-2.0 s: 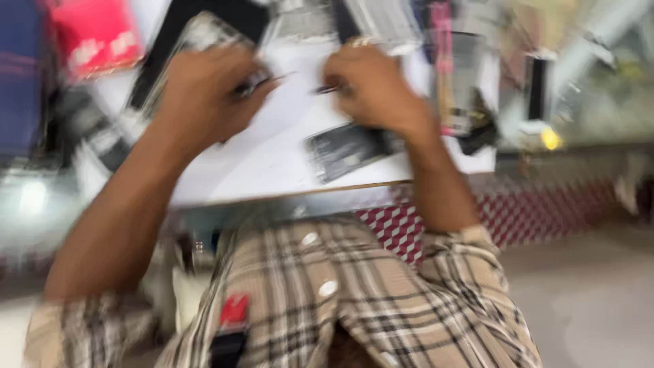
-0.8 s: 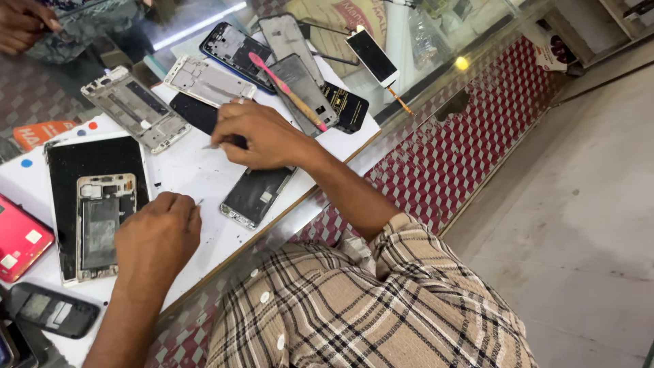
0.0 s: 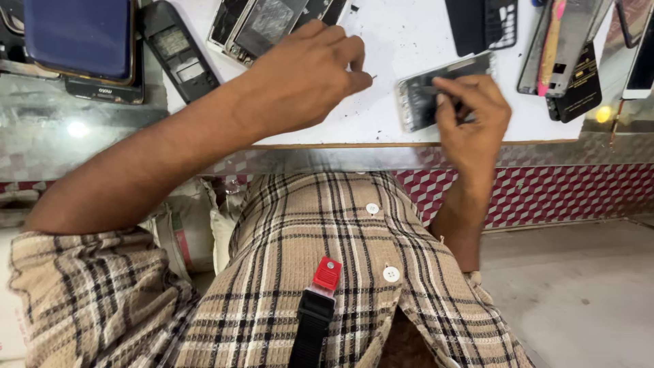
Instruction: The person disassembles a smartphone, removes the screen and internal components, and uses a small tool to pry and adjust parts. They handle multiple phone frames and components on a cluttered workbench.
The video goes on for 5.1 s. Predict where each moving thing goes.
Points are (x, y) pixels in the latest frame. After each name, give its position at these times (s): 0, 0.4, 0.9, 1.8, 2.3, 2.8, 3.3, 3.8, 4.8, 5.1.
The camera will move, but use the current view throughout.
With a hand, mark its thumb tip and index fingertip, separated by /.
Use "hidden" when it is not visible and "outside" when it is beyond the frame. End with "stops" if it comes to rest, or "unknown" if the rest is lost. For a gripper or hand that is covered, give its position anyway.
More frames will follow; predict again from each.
dark phone screen panel with silver edges: (447, 91) (469, 83) stops
small thin metal blade: hidden hidden (382, 100) (385, 95) (399, 91) hidden hidden hidden (422, 96) (428, 90)
tiny copper flex cable: (372, 78) (369, 79) (368, 93) (372, 97) (371, 98) (354, 104) (356, 81) (356, 81) (356, 81) hidden
left hand: (345, 84)/(356, 84) (350, 101)/(355, 84) (347, 110)/(361, 100) (351, 117)/(347, 107) (346, 117)/(347, 108) (347, 119)/(335, 105) (309, 237)/(340, 219) (261, 192)/(268, 171) (352, 159)/(365, 117) (385, 123)/(402, 64)
right hand: (444, 95)/(442, 78) (428, 96)/(430, 87) (387, 108)/(388, 92) (389, 101)/(393, 95) (404, 94)/(408, 86) (495, 106)/(493, 94) (508, 95)/(518, 84) (452, 92)/(467, 86) (421, 113)/(429, 103) (424, 110)/(432, 99)

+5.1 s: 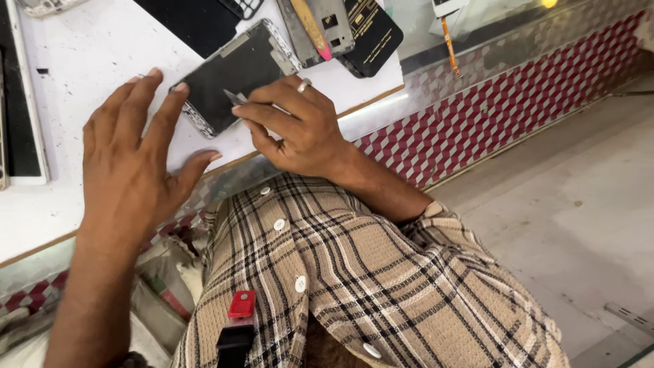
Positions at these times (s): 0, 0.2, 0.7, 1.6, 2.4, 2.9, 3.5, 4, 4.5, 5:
dark phone screen panel with silver edges: (237, 78) (231, 82) (211, 110) (215, 109) (214, 114) (217, 110) (219, 112) (221, 110) stops
small thin metal blade: (233, 99) (267, 106) (249, 104) (213, 101) (228, 101) (213, 149) (211, 137) (217, 148) (225, 101) (219, 133)
left hand: (212, 151)/(180, 91) (217, 151)/(192, 100) (214, 190)/(194, 115) (224, 170)/(196, 87) (222, 173)/(196, 92) (225, 169)/(200, 87) (223, 170)/(205, 92) stops
right hand: (247, 118)/(240, 108) (265, 111)/(277, 108) (276, 83)/(270, 73) (220, 104)/(221, 95) (233, 99)/(232, 93) (221, 147)/(213, 140) (220, 139)/(218, 130) (221, 144)/(221, 137) (229, 102)/(234, 98) (227, 130)/(228, 126)

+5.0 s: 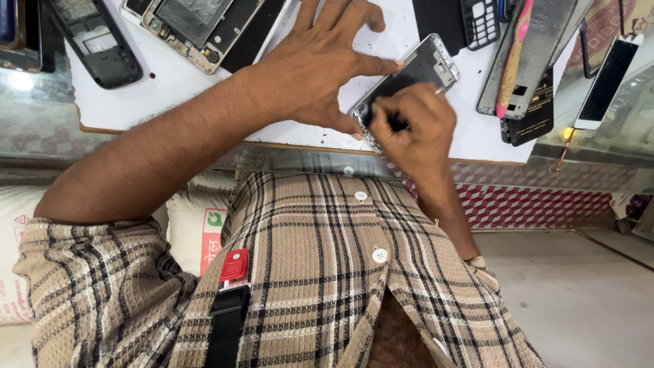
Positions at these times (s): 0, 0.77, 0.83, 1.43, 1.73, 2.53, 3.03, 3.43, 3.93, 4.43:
small thin metal blade: (372, 104) (356, 112) (354, 115) (357, 120) (367, 109) (365, 111) (444, 79) (420, 66) (397, 77) (417, 50)
left hand: (351, 136)/(392, 67) (344, 138)/(390, 65) (343, 138)/(389, 66) (346, 139)/(392, 69) (349, 140)/(394, 67) (349, 140)/(397, 68) (355, 143)/(390, 69) (378, 96)/(386, 67) (379, 94)/(375, 73) (378, 95)/(372, 77)
right hand: (379, 106)/(386, 104) (359, 120)/(365, 113) (359, 121)/(365, 114) (360, 121)/(367, 115) (369, 112)/(376, 108) (368, 113)/(377, 110) (445, 83)/(452, 81) (425, 72)/(433, 69) (400, 80)/(406, 75) (419, 61)/(427, 60)

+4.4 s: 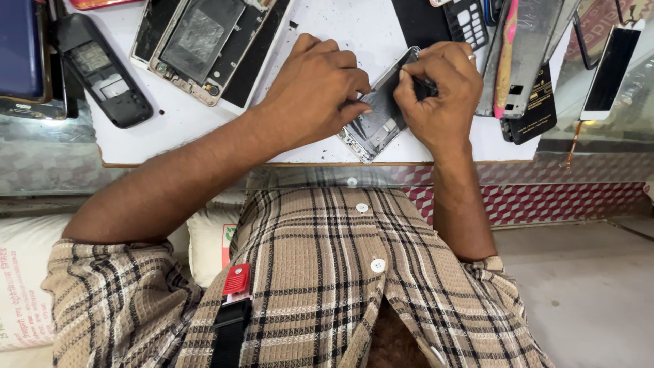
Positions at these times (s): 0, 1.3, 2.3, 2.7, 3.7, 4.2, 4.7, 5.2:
dark phone screen panel with silver edges: (386, 104) (383, 111) (353, 116) (353, 108) (352, 115) (358, 108) (357, 100) (362, 100)
small thin metal blade: (402, 67) (424, 56) hidden hidden hidden hidden (430, 61) (399, 66)
left hand: (366, 114)/(359, 97) (361, 113)/(357, 95) (340, 149)/(371, 90) (337, 132)/(363, 90) (341, 143)/(350, 105) (350, 142)/(360, 105) (346, 136)/(363, 95) (348, 134)/(364, 96)
right hand: (405, 78)/(411, 76) (434, 56)/(438, 56) (434, 57)/(441, 55) (438, 50)/(446, 53) (444, 43)/(451, 40) (454, 34)/(455, 29) (436, 51)/(437, 48) (402, 64)/(404, 61)

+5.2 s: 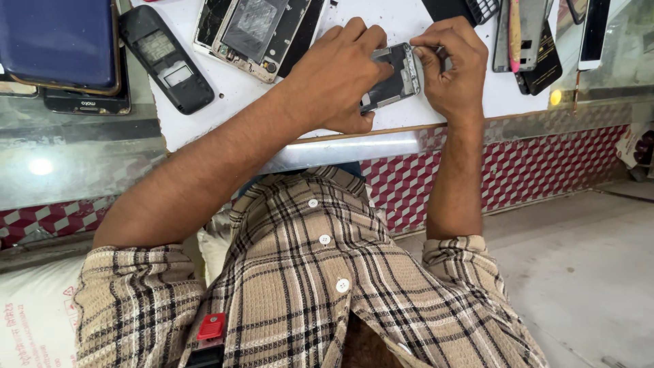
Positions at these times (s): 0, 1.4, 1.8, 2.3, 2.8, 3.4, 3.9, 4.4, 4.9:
dark phone screen panel with silver edges: (376, 81) (384, 75) (373, 74) (383, 63) (386, 51) (375, 26) (370, 20) (359, 7) (357, 5)
small thin metal blade: (411, 46) (419, 66) (411, 60) (377, 93) (434, 72) hidden hidden hidden hidden
left hand: (363, 117)/(378, 76) (376, 111)/(384, 46) (375, 70)/(371, 39) (381, 65)/(370, 34) (384, 46)/(368, 18) (392, 32)/(390, 11) (378, 16)/(407, 3) (374, 7)/(402, 6) outside
right hand: (414, 43)/(416, 40) (426, 66)/(427, 63) (419, 64)/(420, 59) (385, 96)/(389, 91) (439, 73)/(437, 70) (426, 71)/(430, 66) (424, 74)/(428, 70) (426, 73)/(429, 69) (424, 83)/(431, 80)

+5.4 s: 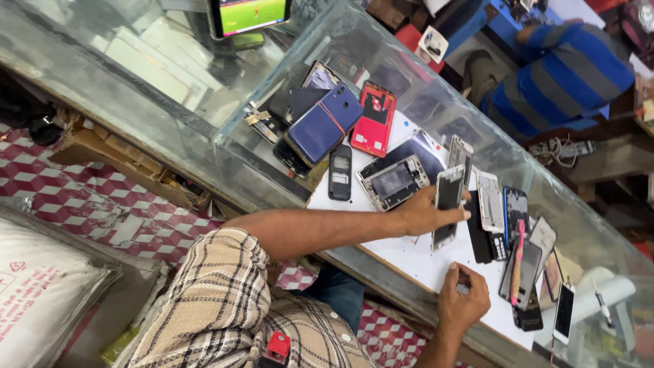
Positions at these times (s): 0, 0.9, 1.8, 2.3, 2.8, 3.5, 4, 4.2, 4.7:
dark phone screen panel with silver edges: (448, 208) (458, 213) (461, 220) (456, 225) (454, 229) (456, 231) (458, 238) stops
left hand: (467, 216)/(468, 201) (478, 226)/(471, 221) (471, 249)/(473, 214) (467, 248)/(465, 213) (464, 251)/(466, 221) (458, 257)/(470, 224) (456, 268)/(476, 234) (461, 268)/(479, 235) (479, 225)/(484, 229)
right hand: (454, 264)/(459, 264) (464, 267)/(468, 265) (469, 267)/(474, 266) (465, 269)/(471, 264) (471, 271)/(465, 263) (449, 266)/(475, 250) (434, 266)/(470, 249) stops

